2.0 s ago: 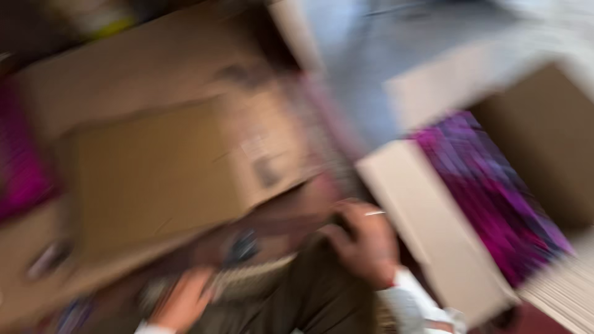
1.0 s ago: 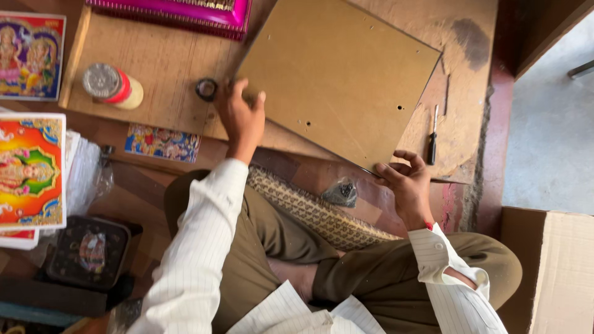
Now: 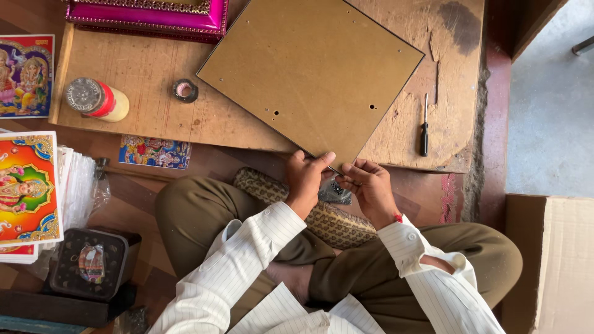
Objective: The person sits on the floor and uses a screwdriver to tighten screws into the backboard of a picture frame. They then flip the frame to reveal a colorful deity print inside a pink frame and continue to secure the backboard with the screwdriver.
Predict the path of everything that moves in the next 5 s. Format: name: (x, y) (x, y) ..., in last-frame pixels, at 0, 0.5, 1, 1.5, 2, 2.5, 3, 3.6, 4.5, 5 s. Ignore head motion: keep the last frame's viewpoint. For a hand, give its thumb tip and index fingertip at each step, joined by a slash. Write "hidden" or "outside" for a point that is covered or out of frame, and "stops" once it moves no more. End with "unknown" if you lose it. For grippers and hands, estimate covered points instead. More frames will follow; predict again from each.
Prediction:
left hand: (331, 153)/(322, 152) (329, 150)/(323, 150) (327, 152)/(329, 158) (339, 150)/(341, 155) (326, 155)/(328, 156) (321, 150)/(322, 148) (322, 149)/(322, 144) (354, 183)/(356, 174) (327, 143)/(332, 146) (338, 151)/(336, 151)
right hand: (349, 165)/(348, 164) (354, 165)/(348, 168) (343, 187)/(342, 186) (343, 190)/(342, 189) (352, 183)/(348, 180) (343, 192)/(342, 189) (352, 183)/(343, 182) (364, 176)/(364, 170) (372, 164)/(369, 164) (367, 165)/(364, 165)

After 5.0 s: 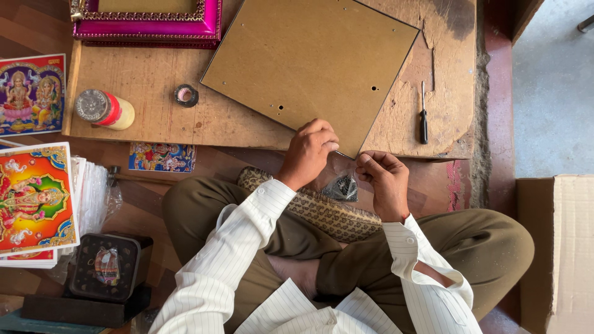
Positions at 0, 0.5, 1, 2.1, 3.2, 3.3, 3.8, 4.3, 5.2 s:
black-handled screwdriver: (423, 114) (423, 114) (423, 114) (422, 116) (375, 142) (374, 141) (366, 131) (354, 130) (352, 130)
left hand: (336, 143)/(334, 143) (331, 137)/(335, 137) (331, 139)/(335, 139) (338, 136)/(338, 134) (338, 132)/(338, 135) stops
right hand: (365, 156)/(363, 156) (366, 156)/(364, 155) (365, 155)/(361, 155) (424, 133)/(430, 129) (377, 144)/(394, 121) (374, 144)/(386, 118) (371, 130)/(383, 103) (360, 131)/(364, 102) (358, 129)/(357, 104)

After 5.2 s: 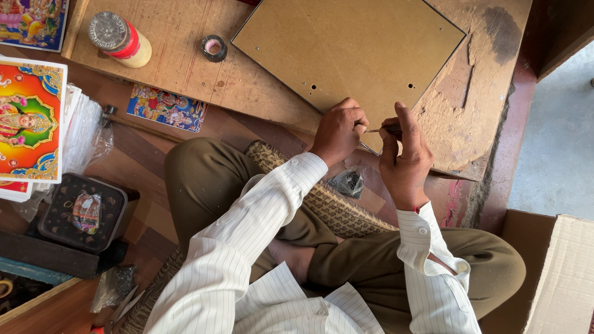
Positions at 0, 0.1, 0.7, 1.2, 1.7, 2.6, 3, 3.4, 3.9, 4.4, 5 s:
black-handled screwdriver: (388, 129) (388, 129) (388, 129) (388, 130) (389, 128) (390, 115) (387, 122) (389, 124) (383, 123) stops
left hand: (361, 124)/(361, 128) (361, 126)/(360, 128) (364, 128)/(363, 129) (362, 127)/(363, 129) (365, 129)/(369, 128) (375, 127)/(375, 122) (366, 131)/(371, 126) (367, 127)/(369, 124) (372, 127)/(369, 123) stops
right hand: (390, 130)/(401, 105) (391, 130)/(401, 104) (391, 131)/(401, 106) (393, 133)/(402, 107) (389, 129)/(406, 101) (387, 117)/(402, 112) (382, 133)/(392, 113) (389, 122)/(394, 107) (375, 132)/(395, 107) (392, 117)/(396, 103) (389, 118)/(393, 102)

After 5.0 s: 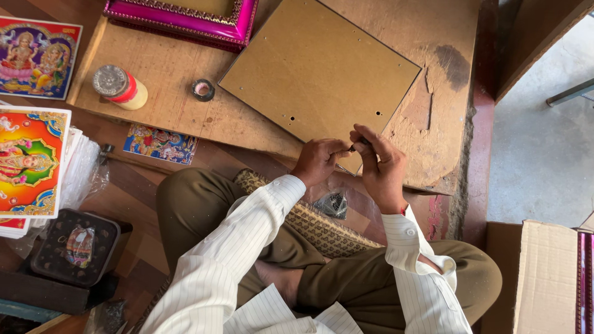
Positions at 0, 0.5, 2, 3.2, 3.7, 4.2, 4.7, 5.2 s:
picture frame with brown backboard: (320, 78) (320, 78) (320, 78) (341, 103) (328, 91) stops
black-handled screwdriver: (355, 147) (362, 145) (357, 142) (394, 182) (353, 177) (372, 212) (375, 218) (361, 203)
left hand: (348, 152)/(348, 148) (350, 153)/(349, 149) (352, 152)/(346, 152) (341, 169)/(328, 156) (276, 131)/(266, 115) (317, 151)/(319, 160) (317, 152)/(320, 158) (331, 191)/(340, 181)
right hand: (358, 142)/(359, 128) (359, 143)/(362, 136) (359, 139)/(359, 133) (404, 141)/(401, 147) (337, 172)/(335, 174) (340, 204)/(343, 204) (341, 205)/(344, 206) (343, 190)/(343, 196)

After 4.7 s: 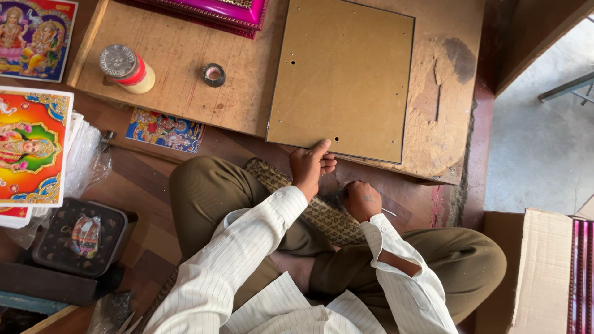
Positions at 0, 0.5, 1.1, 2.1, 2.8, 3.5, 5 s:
picture frame with brown backboard: (343, 78) (347, 79) (347, 79) (347, 79) (347, 79) (359, 84) (344, 57)
black-handled screwdriver: (379, 208) (368, 192) (366, 186) (344, 177) (351, 181) (371, 184) (372, 217)
small metal screw: hidden hidden (345, 181) hidden hidden hidden (235, 230)
left hand: (326, 141)/(328, 148) (341, 181)/(350, 171) (339, 180)/(346, 177) (330, 135)/(335, 131) (328, 144)/(329, 144) (292, 101)/(290, 96) (224, 222)/(209, 222)
right hand: (345, 195)/(348, 196) (352, 180)/(351, 185) (345, 185)/(343, 184) (343, 167)/(337, 150) (344, 166)/(347, 154) (367, 164)/(366, 169) (345, 219)/(348, 198)

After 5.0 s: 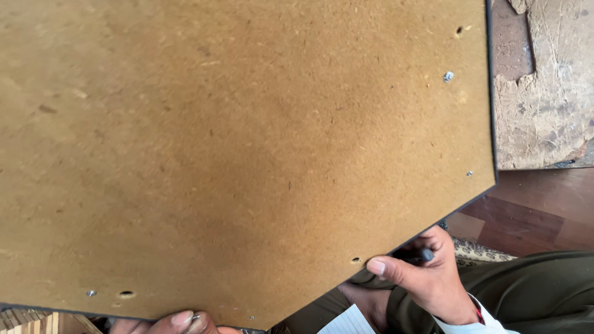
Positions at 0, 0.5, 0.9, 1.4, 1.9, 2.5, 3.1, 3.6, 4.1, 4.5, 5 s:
picture frame with brown backboard: (251, 130) (236, 137) (238, 138) (327, 113) (374, 95) (372, 100) (375, 102) (377, 102) (378, 102) (375, 94) (375, 94)
black-handled screwdriver: (420, 256) (401, 258) (394, 264) (419, 233) (422, 200) (417, 201) (418, 203) (419, 205) (422, 204) (432, 226) (411, 197)
small metal screw: (195, 317) (184, 279) (184, 263) hidden hidden (380, 180) (382, 180) (383, 177) (384, 174) stops
left hand: (180, 314)/(166, 318) (181, 285)/(170, 285) (181, 265)/(175, 266) (260, 182)/(256, 177) (307, 136)/(303, 134) (375, 179)/(372, 177) (379, 180)/(375, 177) (374, 178)/(375, 175) (378, 176)/(377, 174) (381, 172)/(379, 171) (382, 171)/(376, 173)
right hand: (376, 264)/(380, 236) (364, 266)/(362, 232) (356, 266)/(357, 224) (384, 223)/(401, 209) (392, 186)/(405, 184) (391, 187)/(400, 185) (392, 188)/(399, 187) (394, 188)/(401, 190) (399, 187)/(404, 192) (434, 220)/(450, 194) (406, 186)/(415, 173)

